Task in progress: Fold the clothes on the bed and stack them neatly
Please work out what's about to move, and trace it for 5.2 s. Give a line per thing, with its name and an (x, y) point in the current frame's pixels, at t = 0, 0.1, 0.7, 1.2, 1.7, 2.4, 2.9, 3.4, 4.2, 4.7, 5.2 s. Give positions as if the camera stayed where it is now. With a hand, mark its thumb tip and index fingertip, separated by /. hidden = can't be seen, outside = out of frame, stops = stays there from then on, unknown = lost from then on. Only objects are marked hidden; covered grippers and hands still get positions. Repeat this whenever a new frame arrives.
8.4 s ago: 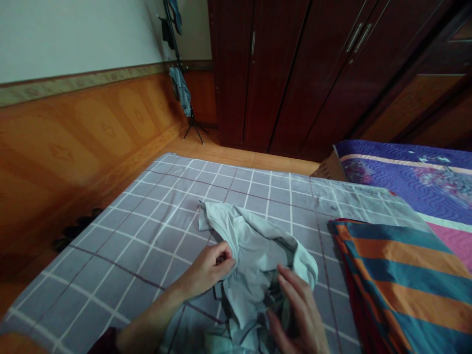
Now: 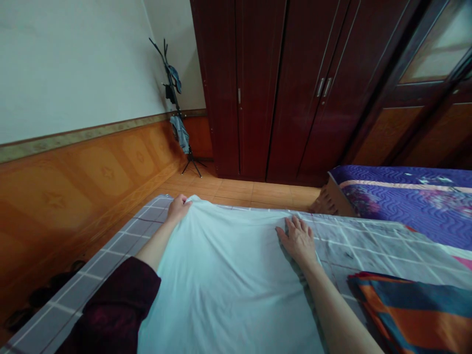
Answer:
pale blue-grey T-shirt: (232, 290) (233, 290) (232, 302) (232, 302) (232, 302) (232, 346) outside outside outside outside outside
left hand: (191, 204)/(190, 205) (190, 204)/(188, 205) (195, 241)/(194, 227) (187, 312)/(196, 279) (164, 328)/(169, 291) unknown
right hand: (280, 229)/(287, 220) (280, 228)/(287, 219) (282, 228)/(294, 219) (279, 228)/(288, 219) (278, 230)/(289, 222) outside/(261, 332) unknown

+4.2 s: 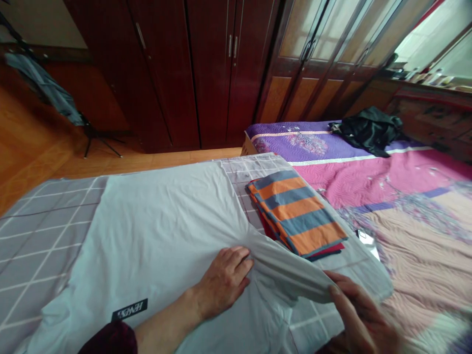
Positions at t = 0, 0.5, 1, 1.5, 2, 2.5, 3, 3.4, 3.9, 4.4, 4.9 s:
pale blue-grey T-shirt: (170, 264) (162, 258) (166, 252) (166, 248) (171, 252) (169, 255) (167, 253) (164, 252) stops
left hand: (247, 279)/(253, 266) (247, 279)/(254, 275) (242, 277)/(255, 255) (243, 278)/(256, 256) (252, 271)/(253, 243) (265, 238)/(274, 241) (220, 220)/(225, 216) (228, 234)/(226, 234) (214, 250)/(218, 233) (202, 251)/(216, 240) (198, 253)/(211, 240)
right hand: (327, 290)/(320, 290) (249, 313)/(240, 314) (295, 269)/(292, 268) (304, 259)/(299, 259) (299, 268)/(294, 271) (313, 268)/(306, 267) (234, 319)/(224, 299) (274, 323)/(264, 297) (268, 333)/(250, 317) (256, 345)/(251, 351) outside

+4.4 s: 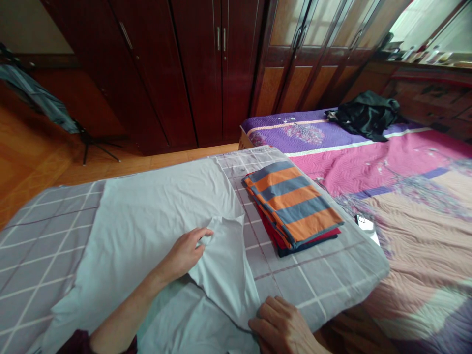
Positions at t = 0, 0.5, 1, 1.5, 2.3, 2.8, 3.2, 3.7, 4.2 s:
left hand: (201, 245)/(214, 233) (197, 246)/(210, 234) (234, 248)/(242, 231) (243, 226)/(240, 220) (230, 229)/(234, 212) (214, 279)/(216, 252) (208, 301)/(204, 262) outside/(32, 340) outside
right hand: (257, 327)/(252, 333) (250, 348)/(258, 344) (263, 331)/(265, 343) (260, 309)/(260, 320) (255, 287)/(253, 292) (232, 238)/(224, 230) (214, 233)/(208, 218) (147, 335)/(126, 300) (149, 320)/(134, 296)

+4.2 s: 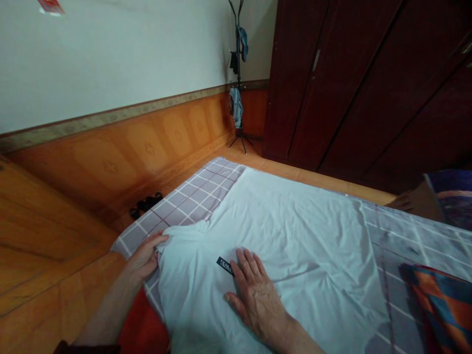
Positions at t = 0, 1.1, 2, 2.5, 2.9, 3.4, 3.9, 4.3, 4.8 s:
pale blue-grey T-shirt: (273, 264) (283, 270) (278, 270) (286, 268) stops
left hand: (172, 237)/(167, 234) (181, 291)/(181, 295) (203, 222)/(211, 224) (206, 262)/(206, 257) (165, 304)/(176, 307) (201, 234)/(210, 228) (216, 225)/(215, 228) (215, 228)/(216, 224) (211, 223)/(212, 225)
right hand: (229, 294)/(229, 263) (234, 288)/(233, 275) (232, 292)/(230, 272) (230, 290)/(234, 261) (229, 296)/(226, 273) (229, 301)/(230, 292) (232, 298)/(230, 291) (233, 295)/(230, 290) (238, 293)/(237, 301)

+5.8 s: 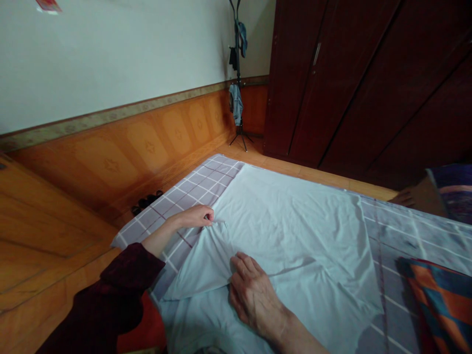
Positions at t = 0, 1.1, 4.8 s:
left hand: (211, 223)/(211, 224) (223, 246)/(228, 230) unknown
right hand: (232, 290)/(230, 287) (231, 288)/(227, 285) (270, 183)/(283, 177)

